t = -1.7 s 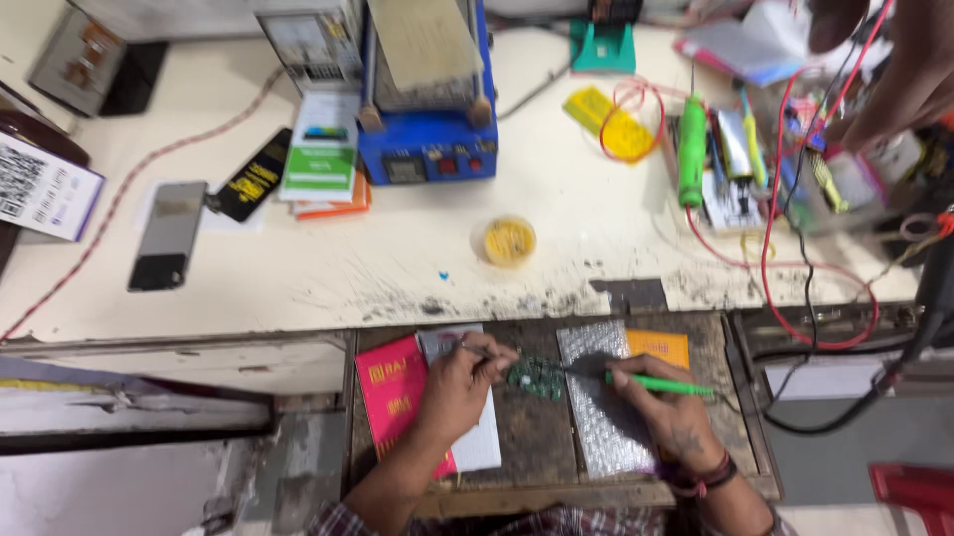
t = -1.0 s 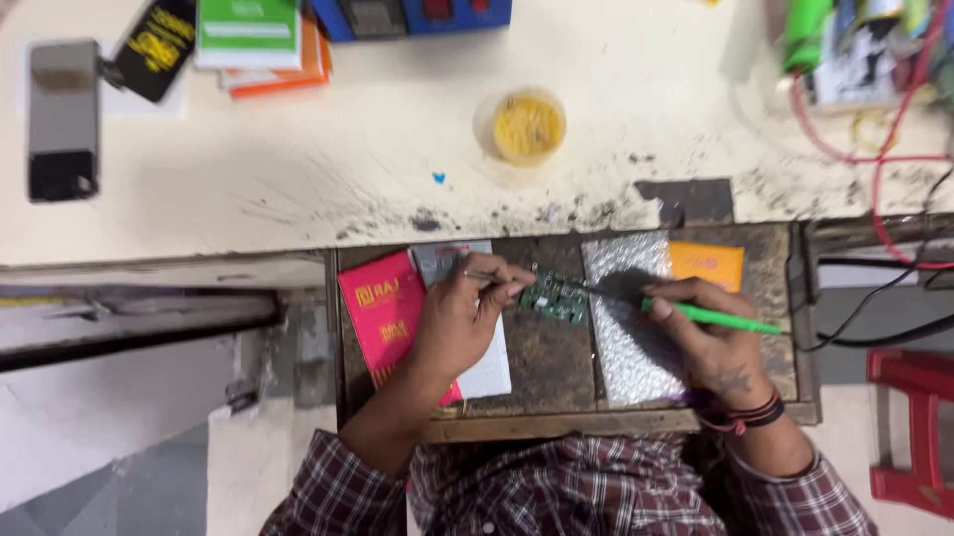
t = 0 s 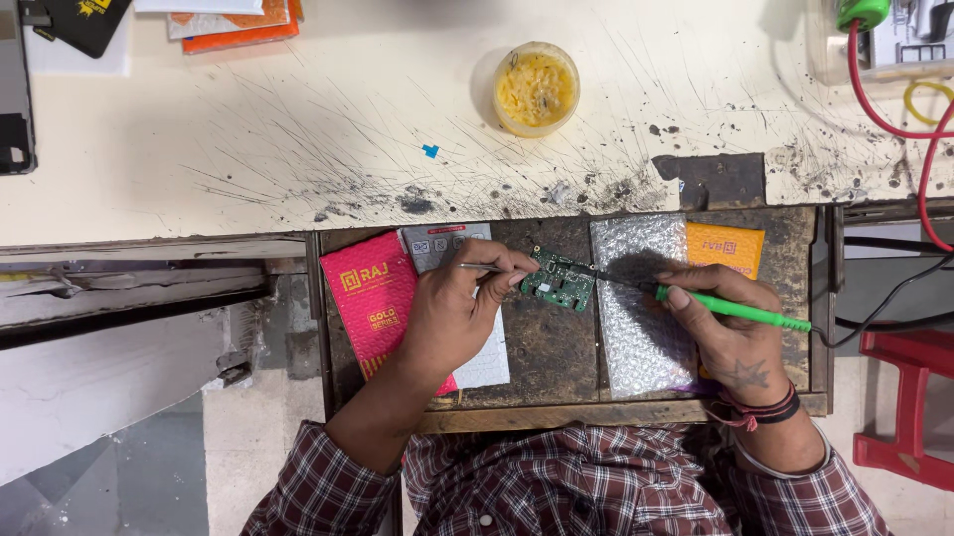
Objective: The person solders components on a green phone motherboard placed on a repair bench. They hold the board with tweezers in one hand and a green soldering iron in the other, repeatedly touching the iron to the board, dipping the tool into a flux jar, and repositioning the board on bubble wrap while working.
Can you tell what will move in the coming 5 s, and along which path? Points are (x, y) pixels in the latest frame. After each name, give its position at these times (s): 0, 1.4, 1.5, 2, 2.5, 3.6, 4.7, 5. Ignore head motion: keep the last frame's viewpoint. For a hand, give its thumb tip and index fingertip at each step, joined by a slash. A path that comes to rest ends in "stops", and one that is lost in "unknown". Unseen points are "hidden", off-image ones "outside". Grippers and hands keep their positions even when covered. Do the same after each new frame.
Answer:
green soldering iron: (705, 302) (702, 300) (694, 300) (694, 305) (698, 300) (693, 286) stops
right hand: (673, 295)/(670, 284) (667, 295)/(662, 284) (664, 293)/(658, 283) (664, 296)/(658, 287) (667, 292)/(661, 282) (661, 282)/(652, 273) stops

